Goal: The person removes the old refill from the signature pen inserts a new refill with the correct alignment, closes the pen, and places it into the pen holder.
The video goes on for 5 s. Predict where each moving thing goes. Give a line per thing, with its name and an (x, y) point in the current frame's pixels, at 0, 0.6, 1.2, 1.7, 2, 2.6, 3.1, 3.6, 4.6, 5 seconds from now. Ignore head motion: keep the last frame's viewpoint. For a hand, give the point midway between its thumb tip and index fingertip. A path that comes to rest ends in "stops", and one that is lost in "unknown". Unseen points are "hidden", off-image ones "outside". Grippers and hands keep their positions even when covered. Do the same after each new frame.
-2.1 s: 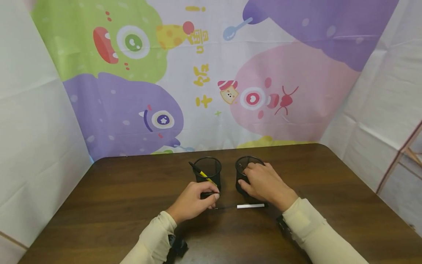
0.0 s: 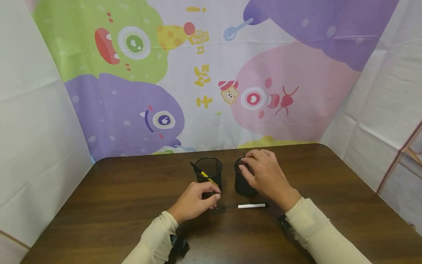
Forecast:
thin pen refill: (245, 155) (247, 152) (245, 154) (242, 156) (243, 161) (240, 167) (237, 175) (237, 176) (234, 184) (232, 188)
right hand: (238, 162) (243, 158) (242, 159) (242, 161) (243, 164) (238, 167) (236, 174) (236, 175) (233, 182) (232, 186)

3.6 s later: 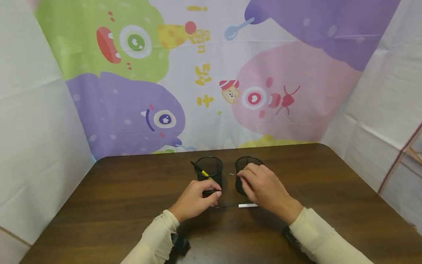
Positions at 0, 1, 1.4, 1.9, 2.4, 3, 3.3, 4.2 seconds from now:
thin pen refill: (237, 175) (234, 183) (233, 187) (231, 189) (230, 191) (229, 192) (228, 193) hidden
right hand: (237, 174) (234, 181) (232, 185) (231, 186) (230, 188) (230, 189) (229, 190) (224, 191)

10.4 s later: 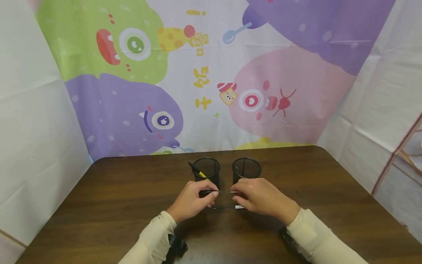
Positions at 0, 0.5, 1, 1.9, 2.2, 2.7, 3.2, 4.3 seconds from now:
white pen barrel: (240, 207) (240, 207) (240, 207) (241, 208) (241, 208) (239, 204) (240, 202) (246, 196)
right hand: (229, 192) (237, 197) (240, 203) (242, 206) (242, 205) (239, 202) (239, 200) (242, 194)

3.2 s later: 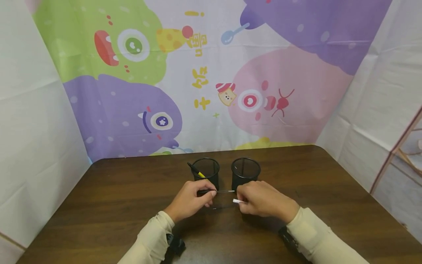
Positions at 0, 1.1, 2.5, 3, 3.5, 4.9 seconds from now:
white pen barrel: (239, 202) (245, 195) (239, 193) (236, 192) (232, 194) (226, 192)
right hand: (238, 200) (241, 194) (235, 192) (232, 191) (228, 193) (224, 191)

